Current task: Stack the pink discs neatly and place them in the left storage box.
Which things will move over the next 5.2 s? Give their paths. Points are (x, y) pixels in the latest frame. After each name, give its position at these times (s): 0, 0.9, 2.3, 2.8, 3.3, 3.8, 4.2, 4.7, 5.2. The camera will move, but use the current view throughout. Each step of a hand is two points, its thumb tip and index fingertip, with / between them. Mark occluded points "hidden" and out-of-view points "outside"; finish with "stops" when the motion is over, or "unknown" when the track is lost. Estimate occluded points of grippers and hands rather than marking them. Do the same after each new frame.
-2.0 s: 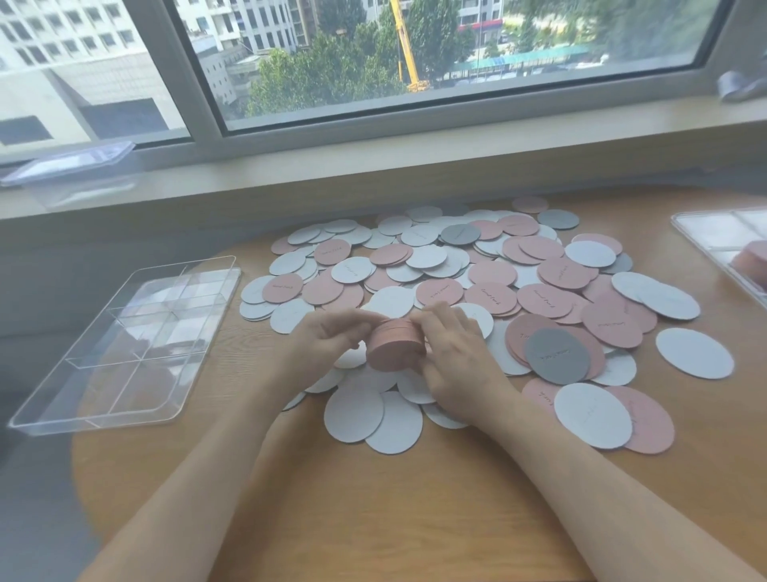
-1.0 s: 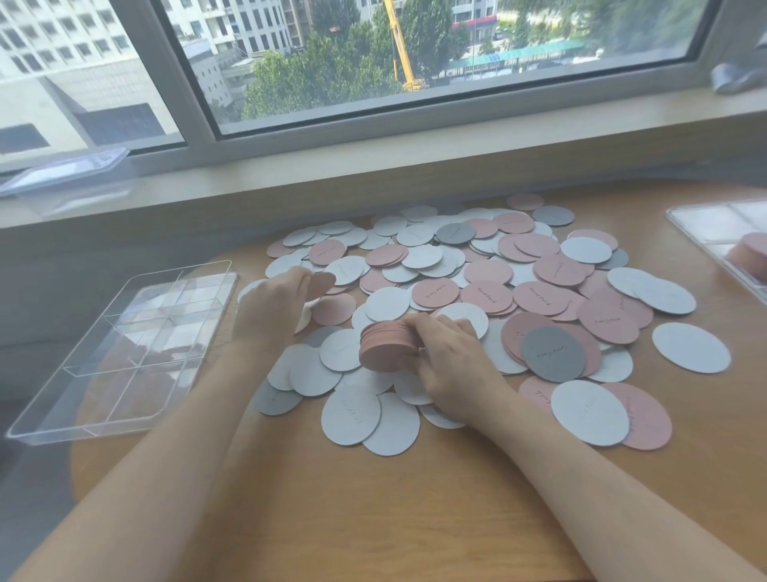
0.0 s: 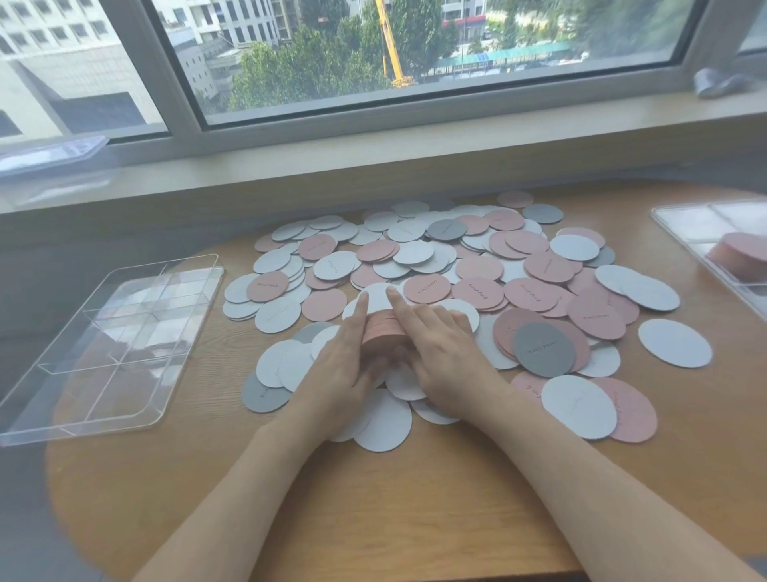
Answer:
stack of pink discs: (385, 334) (389, 350) stops
white disc: (459, 313) (459, 313) (459, 313) (434, 327) (458, 301) (460, 303) (462, 306) stops
pink disc: hidden hidden hidden hidden (448, 333) (450, 327) (452, 302) hidden hidden
left hand: (384, 354)/(367, 293) (380, 368)/(383, 321) (379, 366)/(376, 312) (380, 365)/(377, 312) (383, 366)/(381, 313) (383, 365)/(381, 314) (381, 368)/(380, 316) (383, 369)/(377, 308) (385, 367)/(379, 316)
right hand: (406, 347)/(392, 290) (488, 308)/(478, 287) (435, 324)/(418, 307) (449, 299)/(445, 294) (454, 315)/(468, 267) (446, 323)/(451, 305) (447, 298)/(465, 298) (412, 328)/(392, 318) (447, 325)/(453, 307)

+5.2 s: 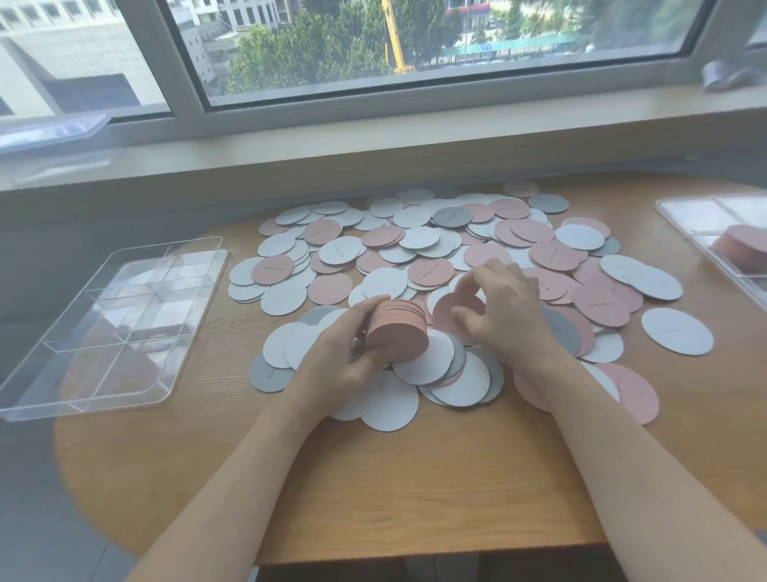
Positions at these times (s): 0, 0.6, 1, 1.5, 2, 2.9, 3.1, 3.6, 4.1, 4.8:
stack of pink discs: (397, 331) (394, 331) (375, 331) (378, 332) (381, 332) (383, 335) (385, 336) (376, 340) (374, 340) (382, 339)
left hand: (392, 349)/(387, 298) (387, 346)/(384, 301) (369, 346)/(365, 302) (368, 345)/(366, 302) (372, 347)/(373, 304) (377, 354)/(374, 291) (378, 354)/(378, 302) (372, 354)/(373, 313) (374, 348)/(371, 309) (379, 353)/(374, 309)
right hand: (453, 309)/(459, 292) (414, 314)/(393, 295) (425, 323)/(423, 300) (424, 309)/(444, 293) (447, 275)/(454, 290) (402, 317)/(382, 292) (438, 298)/(428, 282) (402, 313)/(430, 300) (400, 321)/(429, 313) (438, 278)/(426, 272)

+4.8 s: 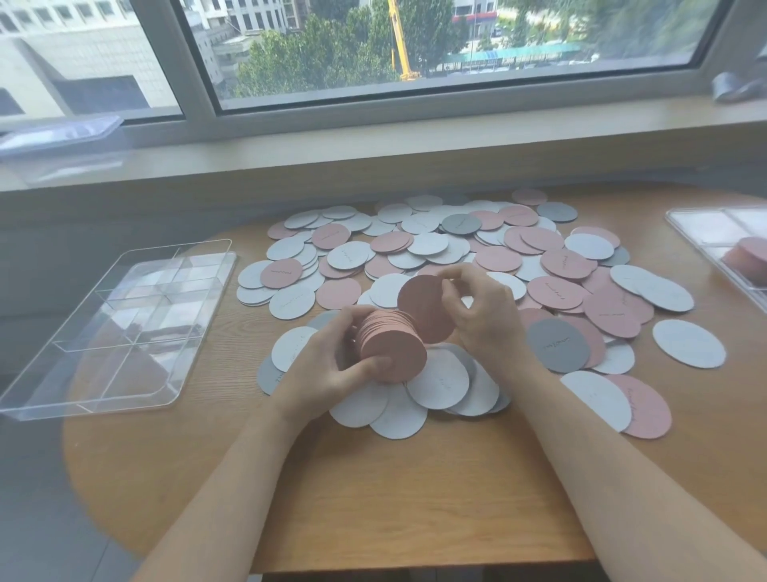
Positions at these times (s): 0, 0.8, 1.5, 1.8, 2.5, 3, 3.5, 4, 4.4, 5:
stack of pink discs: (391, 347) (385, 328) (397, 325) stops
pink disc: (282, 274) (282, 274) (289, 269) (287, 272) (346, 281) (341, 283) hidden hidden hidden hidden
left hand: (388, 360)/(383, 316) (382, 346)/(368, 290) (302, 276)/(295, 259) (293, 277)/(283, 261) (357, 304)/(348, 288) (325, 274)/(329, 281) (366, 298)/(375, 294) (356, 272)/(328, 262) (352, 262)/(338, 247) (307, 266)/(319, 247)
right hand: (448, 286)/(436, 280) (383, 347)/(384, 284) (402, 345)/(397, 274) (406, 342)/(402, 276) (403, 343)/(399, 278) (401, 345)/(398, 281) (400, 346)/(402, 272) (397, 347)/(399, 291) (395, 346)/(395, 289) (403, 344)/(399, 293)

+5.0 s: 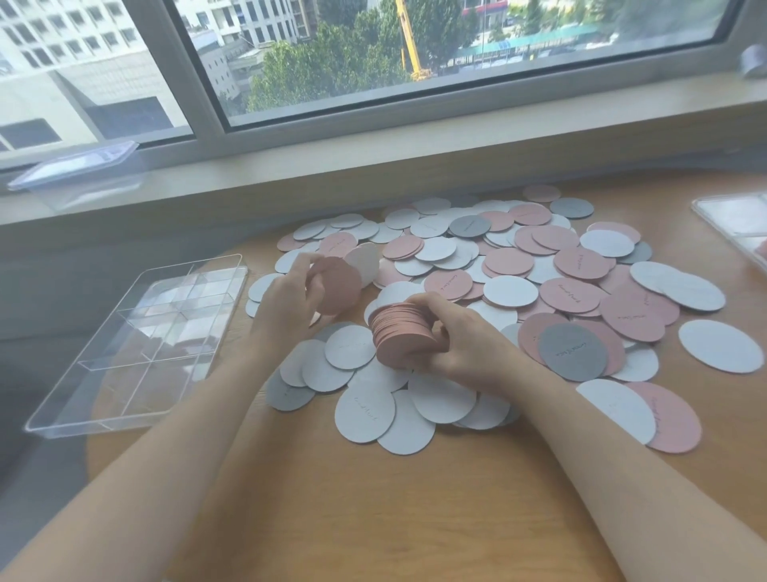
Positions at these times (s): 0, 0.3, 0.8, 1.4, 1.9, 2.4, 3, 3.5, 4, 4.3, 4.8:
few pink discs: (334, 284) (343, 294) (363, 305) (331, 295) (365, 313) hidden hidden hidden hidden hidden hidden
left hand: (312, 279)/(323, 259) (321, 286)/(332, 269) (341, 300)/(355, 289) (305, 293)/(313, 291) (359, 311)/(372, 305) (393, 329)/(384, 281) (402, 348)/(384, 283) (402, 355)/(393, 294) (403, 350)/(383, 282) (406, 357)/(376, 281) (405, 365)/(385, 290)
right hand: (410, 357)/(404, 305) (407, 359)/(402, 303) (404, 360)/(401, 293) (403, 361)/(408, 304) (402, 362)/(402, 302) (398, 352)/(410, 276) (455, 293)/(445, 261) (447, 298)/(448, 287) (420, 308)/(408, 289) (390, 347)/(403, 279) (468, 299)/(468, 289)

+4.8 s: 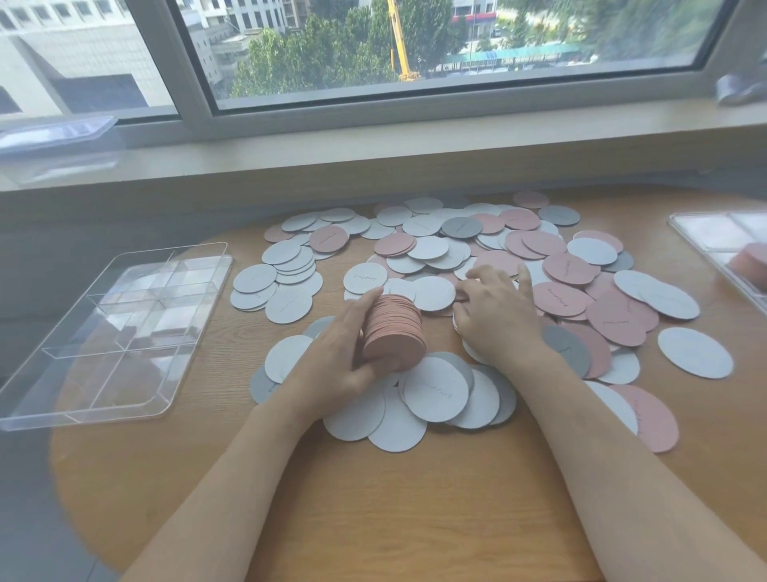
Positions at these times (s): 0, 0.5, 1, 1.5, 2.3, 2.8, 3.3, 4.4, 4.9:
pink disc: hidden (442, 308) (427, 288) (443, 290) hidden hidden hidden hidden hidden
pink disc: hidden hidden hidden hidden hidden hidden (428, 281) (408, 306) hidden
left hand: (398, 361)/(380, 285) (398, 362)/(381, 286) (396, 362)/(380, 286) (395, 362)/(381, 293) (397, 365)/(384, 292) (395, 369)/(383, 301) stops
right hand: (460, 299)/(460, 288) (435, 304)/(445, 287) (458, 275)/(463, 295) (463, 269)/(457, 262) (407, 307)/(388, 291) (402, 296)/(402, 279) (446, 264)/(440, 261) (404, 264)/(396, 264) (398, 273)/(374, 266)

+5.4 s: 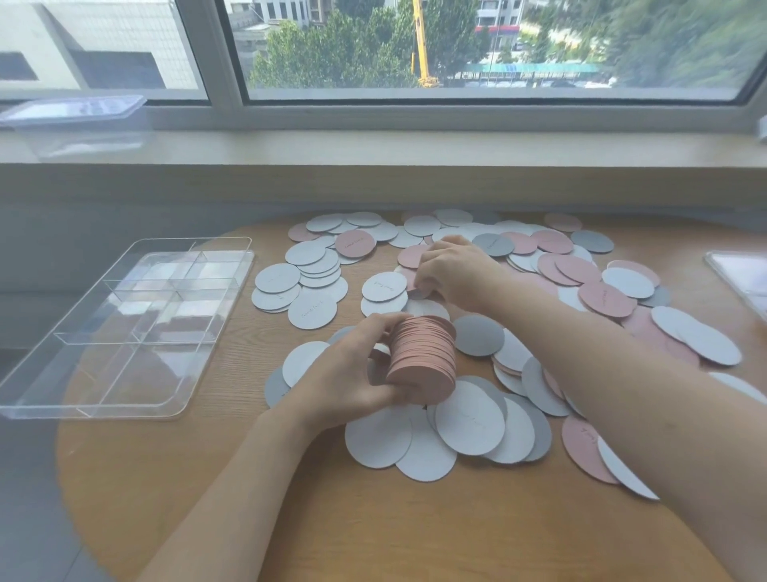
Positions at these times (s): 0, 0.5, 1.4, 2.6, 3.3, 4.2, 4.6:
pink disc: (410, 280) (451, 311) hidden hidden hidden hidden hidden
pink disc: (560, 366) (560, 366) (560, 366) (562, 374) (580, 371) (479, 321) (509, 312)
dark gray disc: (619, 399) (619, 399) (619, 399) (594, 382) (604, 397) (598, 394) (598, 394)
left hand: (418, 388)/(412, 318) (420, 384)/(412, 314) (438, 386)/(405, 293) (430, 387)/(413, 304) (438, 399)/(424, 316) stops
right hand: (428, 285)/(425, 291) (474, 295)/(458, 293) (420, 364)/(441, 295) (568, 354)/(564, 340) (591, 365)/(570, 340) (479, 319)/(480, 308) (525, 305)/(528, 295)

